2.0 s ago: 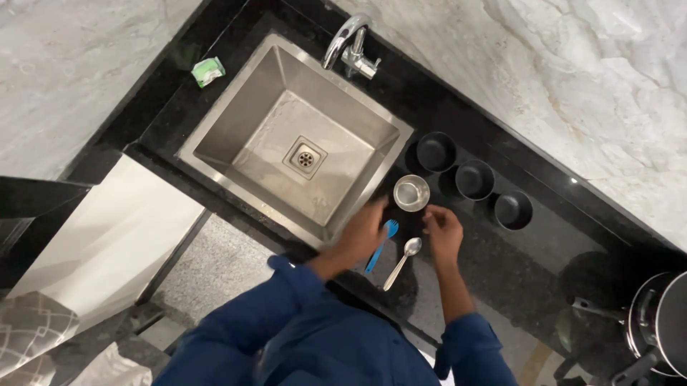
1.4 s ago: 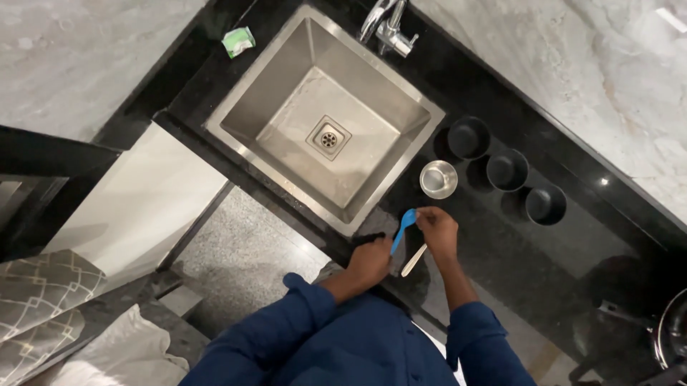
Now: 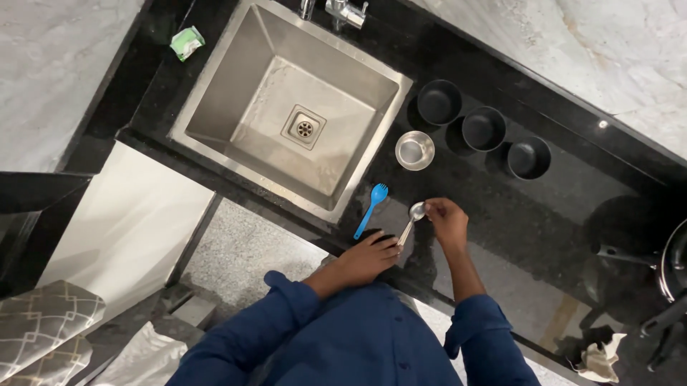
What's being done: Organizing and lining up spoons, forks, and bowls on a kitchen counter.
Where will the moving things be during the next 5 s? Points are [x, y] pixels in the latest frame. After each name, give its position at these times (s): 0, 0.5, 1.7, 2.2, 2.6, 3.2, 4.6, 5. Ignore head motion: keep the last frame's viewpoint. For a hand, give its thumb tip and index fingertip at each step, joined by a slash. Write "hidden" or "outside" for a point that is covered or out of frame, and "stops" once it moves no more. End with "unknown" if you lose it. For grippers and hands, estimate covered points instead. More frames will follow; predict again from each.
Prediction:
small steel spoon: [409, 225] [403, 219] [374, 204] stops
left hand: [383, 267]/[395, 258] [385, 278]/[397, 257] [370, 276]/[382, 266] [366, 284]/[382, 261] [366, 284]/[379, 262] [373, 285]/[377, 256] [465, 382]/[473, 367] outside
right hand: [427, 205]/[429, 202] [416, 202]/[417, 197] [452, 315]/[449, 305] [471, 313]/[470, 302] [480, 319]/[482, 314] [465, 324]/[463, 323] outside outside

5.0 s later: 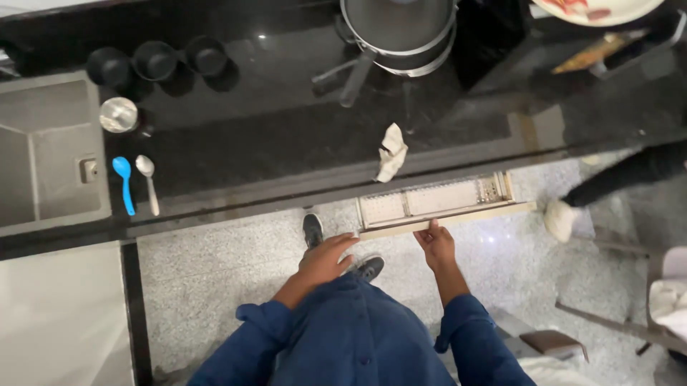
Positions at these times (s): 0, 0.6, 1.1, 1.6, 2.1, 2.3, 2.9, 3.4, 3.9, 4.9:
cutlery drawer with steel tray: [438, 204] [461, 216] [463, 216] [457, 239] [451, 233] stops
long steel spoon: hidden hidden [403, 211] [403, 211] [403, 211] [403, 211] [395, 213] [402, 219] [404, 284] [194, 210]
left hand: [351, 258]/[356, 239] [400, 289]/[401, 269] [399, 283]/[402, 273] [400, 302]/[406, 291] [385, 288]/[388, 273] [383, 290]/[387, 274] [379, 331]/[392, 307] [376, 290]/[383, 271] [396, 261]/[392, 249] [169, 182]/[165, 179]
right hand: [437, 220]/[428, 224] [467, 258]/[462, 262] [471, 265]/[464, 268] [470, 305]/[460, 308] [443, 291]/[474, 284] [407, 266]/[419, 250] [395, 221]/[399, 220] [407, 232]/[410, 230] [406, 286]/[405, 278] [204, 223]/[210, 223]

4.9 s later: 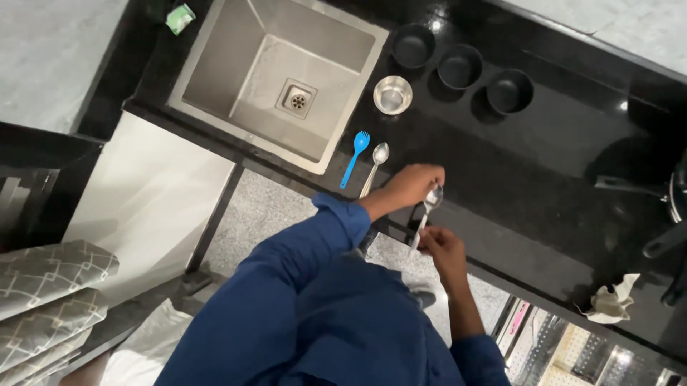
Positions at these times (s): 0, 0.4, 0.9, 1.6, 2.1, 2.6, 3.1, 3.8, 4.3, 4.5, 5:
long steel spoon: [425, 216] [408, 186] [404, 183] [406, 188] [427, 195] stops
steel fork: [555, 330] [555, 330] [555, 330] [555, 330] [555, 330] [555, 330] [553, 324] [529, 323] [525, 328] [546, 342] [512, 328]
left hand: [438, 186]/[440, 182] [417, 153]/[420, 153] [414, 150]/[418, 150] [426, 154]/[434, 149] [477, 246]/[479, 244] [471, 288]/[478, 277] [484, 324]/[490, 312] [509, 353]/[514, 341] [497, 354]/[500, 346] [513, 354]/[516, 342] [532, 329]/[531, 325]
right hand: [425, 233]/[423, 232] [407, 199]/[406, 201] [401, 196]/[401, 199] [417, 209]/[417, 215] [517, 301]/[510, 301] [550, 325]/[556, 323] [551, 333]/[554, 335] [529, 333]/[533, 332] [532, 331]/[536, 334] [552, 353]/[556, 354] [532, 351]/[541, 348]

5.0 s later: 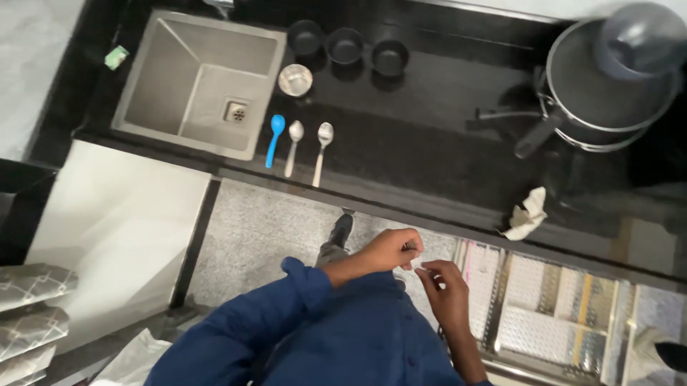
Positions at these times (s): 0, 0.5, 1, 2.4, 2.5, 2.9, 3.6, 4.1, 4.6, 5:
steel fork: [414, 264] [369, 198] [335, 170] [330, 167] [329, 168] [334, 164] stops
pink measuring spoon: [469, 255] [469, 255] [469, 255] [469, 255] [469, 255] [469, 255] [466, 265] [463, 283] [415, 275] [393, 253]
left hand: [418, 253]/[418, 250] [368, 179]/[364, 173] [341, 143]/[339, 140] [335, 144]/[338, 132] [338, 147]/[339, 139] [354, 200]/[354, 197] [361, 248]/[365, 244] [398, 259]/[405, 252] [416, 252]/[418, 246] [389, 229]/[385, 225]
right hand: [417, 272]/[424, 267] [377, 224]/[381, 220] [335, 185]/[337, 189] [434, 249]/[436, 248] [452, 263]/[454, 266] [463, 267]/[465, 268] [464, 267]/[471, 267] [462, 288]/[466, 290] [414, 280]/[417, 277] [393, 260]/[395, 256]

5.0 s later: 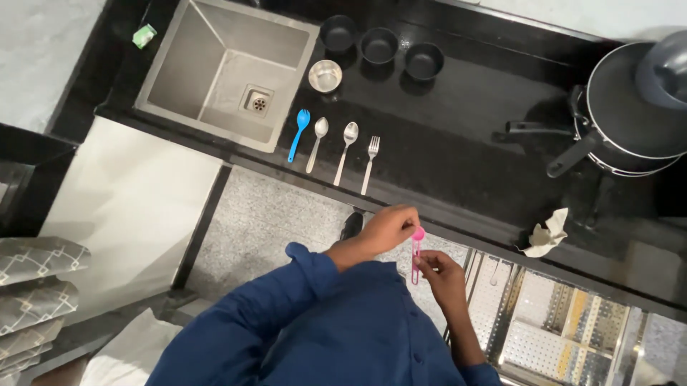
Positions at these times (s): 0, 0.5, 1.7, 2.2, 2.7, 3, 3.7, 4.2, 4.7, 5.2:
pink measuring spoon: [416, 253] [396, 199] [382, 175] [380, 174] [380, 167] [377, 162] stops
round steel spoon: hidden hidden hidden hidden hidden hidden hidden [485, 273] [468, 266] [442, 238]
left hand: [418, 229]/[414, 225] [398, 170]/[398, 167] [385, 149]/[385, 148] [383, 148]/[384, 145] [385, 146]/[386, 141] [394, 182]/[394, 180] [403, 225]/[405, 217] [422, 234]/[427, 225] [466, 246]/[473, 228] [443, 211]/[442, 208]
right hand: [417, 260]/[418, 256] [397, 205]/[400, 203] [382, 179]/[387, 180] [380, 177]/[384, 178] [423, 194]/[423, 197] [504, 242]/[500, 244] [496, 254]/[501, 258] [485, 273]/[485, 274] [463, 273]/[462, 273] [434, 240]/[436, 241]

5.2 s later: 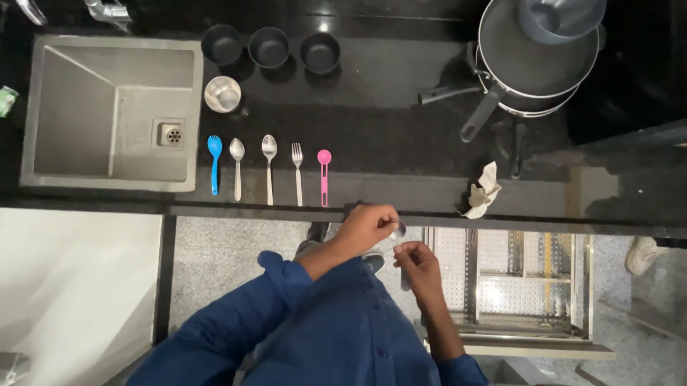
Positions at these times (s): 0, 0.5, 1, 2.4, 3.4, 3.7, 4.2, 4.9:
round steel spoon: [401, 251] [371, 221] [355, 199] [342, 187] [335, 184] [345, 189] [370, 182] [370, 182]
left hand: [396, 227]/[393, 223] [359, 192]/[357, 185] [343, 163]/[342, 164] [334, 152]/[334, 151] [328, 161]/[337, 146] [349, 171]/[355, 160] [401, 238]/[406, 228] [419, 259]/[421, 236]
right hand: [395, 252]/[398, 252] [374, 244]/[375, 239] [354, 219]/[358, 216] [339, 201]/[346, 199] [340, 205]/[349, 198] [370, 215]/[383, 209] [486, 249]/[487, 250] [484, 234]/[486, 231]

